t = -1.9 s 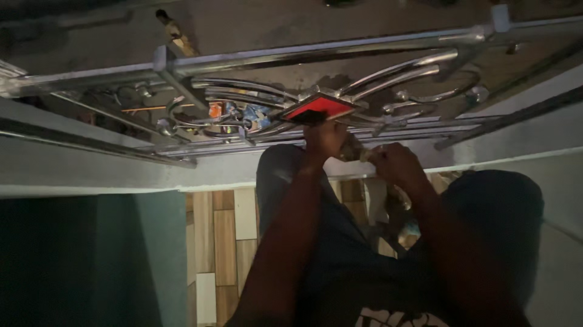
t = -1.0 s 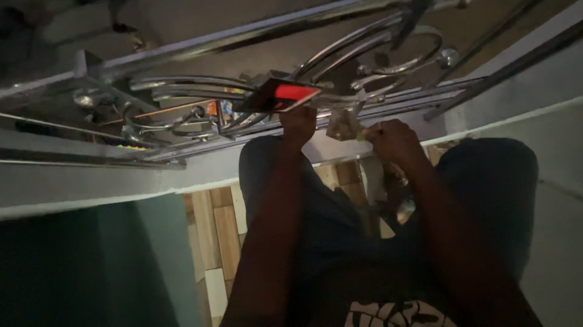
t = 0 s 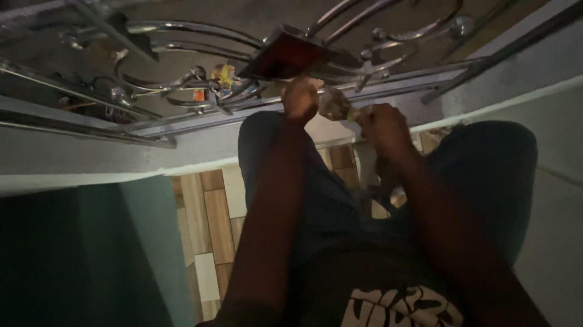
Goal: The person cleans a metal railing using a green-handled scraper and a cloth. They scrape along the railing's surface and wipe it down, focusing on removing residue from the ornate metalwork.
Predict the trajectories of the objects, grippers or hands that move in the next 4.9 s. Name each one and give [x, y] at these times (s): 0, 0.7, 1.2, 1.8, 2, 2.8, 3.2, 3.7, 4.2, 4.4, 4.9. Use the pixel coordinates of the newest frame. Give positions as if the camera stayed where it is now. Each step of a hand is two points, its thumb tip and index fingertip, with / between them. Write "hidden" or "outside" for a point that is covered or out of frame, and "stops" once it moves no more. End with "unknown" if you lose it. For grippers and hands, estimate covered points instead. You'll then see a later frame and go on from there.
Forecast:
green-handled scraper: [352, 114] [404, 117] [437, 121] [437, 109] [448, 106] [454, 97] [481, 98] [473, 91] [460, 72] [461, 79] [470, 85]
left hand: [318, 79]/[324, 76] [340, 82]/[338, 82] [366, 94]/[358, 85] [362, 93]/[357, 86] [363, 95]/[361, 89] [369, 113]/[364, 101] [418, 109]/[400, 82] [428, 124]/[418, 100] [409, 99]/[410, 87] [415, 97]/[415, 84] [414, 100]/[415, 86]
right hand: [359, 118]/[366, 126] [413, 124]/[411, 121] [453, 129]/[447, 123] [451, 114]/[444, 118] [456, 111]/[444, 116] [459, 113]/[463, 96] [490, 121]/[499, 91] [478, 112]/[483, 83] [463, 82]/[478, 72] [465, 96]/[475, 68] [473, 100]/[484, 70]

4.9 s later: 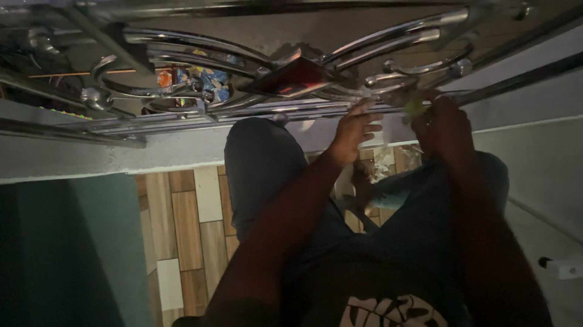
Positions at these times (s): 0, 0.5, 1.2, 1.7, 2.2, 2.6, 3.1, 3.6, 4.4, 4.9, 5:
green-handled scraper: [413, 107] [408, 112] [416, 121] [406, 132] [411, 136] [409, 137] [401, 139] [400, 137] [405, 140] [411, 140] [412, 142]
left hand: [372, 114]/[374, 102] [371, 115]/[373, 102] [366, 114]/[368, 104] [364, 131]/[369, 96] [325, 126]/[340, 112] [355, 142]/[364, 118] [349, 134]/[356, 109] [351, 130]/[360, 99] [352, 136]/[358, 103] [359, 129]/[360, 123] [358, 122]/[359, 113]
right hand: [414, 120]/[424, 97] [407, 122]/[420, 104] [419, 135]/[429, 117] [407, 145]/[415, 138] [413, 146]/[420, 144] [410, 149]/[416, 143] [403, 154]/[408, 144] [401, 146]/[407, 141] [406, 153]/[411, 142] [411, 148]/[418, 140] [412, 149]/[421, 139]

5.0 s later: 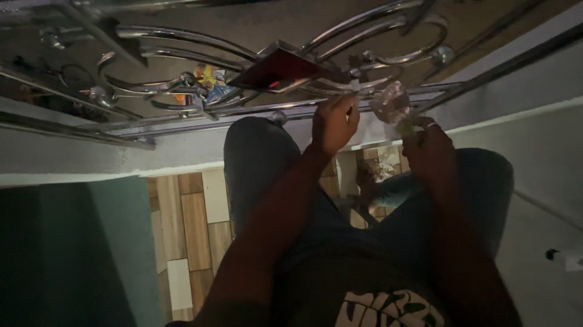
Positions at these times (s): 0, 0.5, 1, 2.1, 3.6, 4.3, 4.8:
green-handled scraper: [404, 125] [407, 115] [384, 122] [385, 125] [367, 118] [376, 113] [371, 114]
left hand: [354, 108]/[356, 101] [357, 103]/[357, 91] [352, 96]/[348, 75] [357, 94]/[354, 89] [340, 99]/[351, 81] [339, 101]/[346, 87] [339, 98]/[345, 88]
right hand: [404, 130]/[412, 122] [407, 128]/[416, 113] [379, 130]/[382, 134] [383, 133]/[389, 137] [364, 127]/[364, 116] [379, 122]/[374, 118] [376, 120]/[371, 116]

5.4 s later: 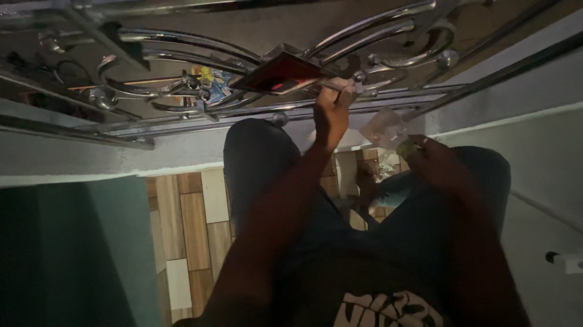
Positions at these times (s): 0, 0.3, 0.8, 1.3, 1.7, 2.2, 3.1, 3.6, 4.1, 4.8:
green-handled scraper: [404, 146] [407, 142] [405, 136] [360, 128] [351, 121] [345, 129] [351, 116] [362, 135] [379, 141] [330, 140]
left hand: [350, 81]/[351, 78] [347, 87]/[343, 84] [344, 85]/[346, 75] [337, 93]/[347, 76] [339, 88]/[347, 77] [337, 87]/[348, 78] [336, 92]/[341, 96] [339, 89]/[347, 79] [334, 97]/[338, 93] [342, 95]/[344, 94]
right hand: [410, 152]/[410, 143] [411, 145]/[410, 136] [412, 144]/[415, 135] [363, 141]/[363, 133] [355, 135]/[355, 111] [342, 138]/[349, 107] [348, 127]/[352, 106] [360, 148]/[361, 122] [384, 159]/[384, 136] [329, 157]/[324, 130]

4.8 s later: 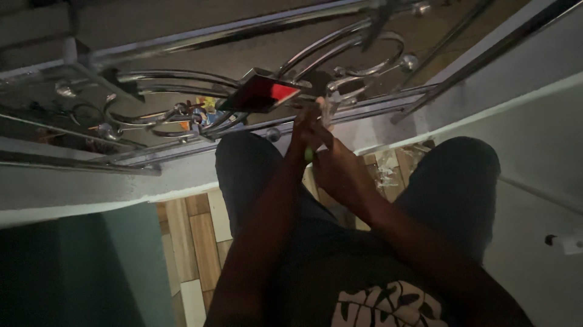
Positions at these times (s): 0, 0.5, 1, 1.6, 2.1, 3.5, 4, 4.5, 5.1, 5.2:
green-handled scraper: [313, 141] [310, 124] [323, 132] [333, 125] [332, 121] [326, 119] [322, 114] [320, 131] [389, 111] [395, 114]
left hand: [324, 102]/[327, 101] [319, 98]/[323, 83] [317, 99]/[324, 99] [312, 94]/[317, 93] [314, 93]/[320, 94] [316, 99]/[319, 96] [315, 104]/[318, 98] [319, 108]/[320, 98] [330, 111]/[323, 87] [331, 116]/[325, 89]
right hand: [314, 155]/[307, 133] [305, 132]/[309, 121] [313, 126]/[322, 106] [332, 132]/[334, 115] [332, 117]/[337, 110] [327, 120]/[338, 116] [329, 122]/[336, 118] [323, 137]/[330, 132] [378, 127]/[380, 133] [382, 129]/[384, 136]

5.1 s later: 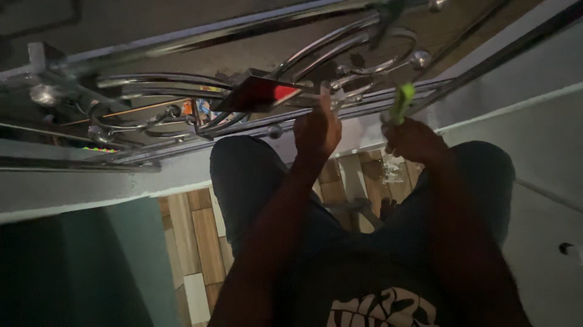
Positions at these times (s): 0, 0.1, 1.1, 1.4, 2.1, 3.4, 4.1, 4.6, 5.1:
green-handled scraper: [397, 113] [403, 116] [383, 123] [388, 120] [384, 114] [386, 111] [389, 100] stops
left hand: [334, 113]/[327, 87] [335, 118]/[329, 89] [324, 136]/[329, 97] [320, 139]/[315, 103] [307, 106]/[313, 98] [315, 100]/[319, 96] stops
right hand: [385, 130]/[387, 136] [389, 132]/[391, 139] [374, 139]/[379, 141] [372, 131]/[376, 143] [357, 123]/[362, 124] [361, 105]/[369, 107] [364, 104]/[359, 111] [366, 96]/[362, 107] [363, 95]/[359, 106]

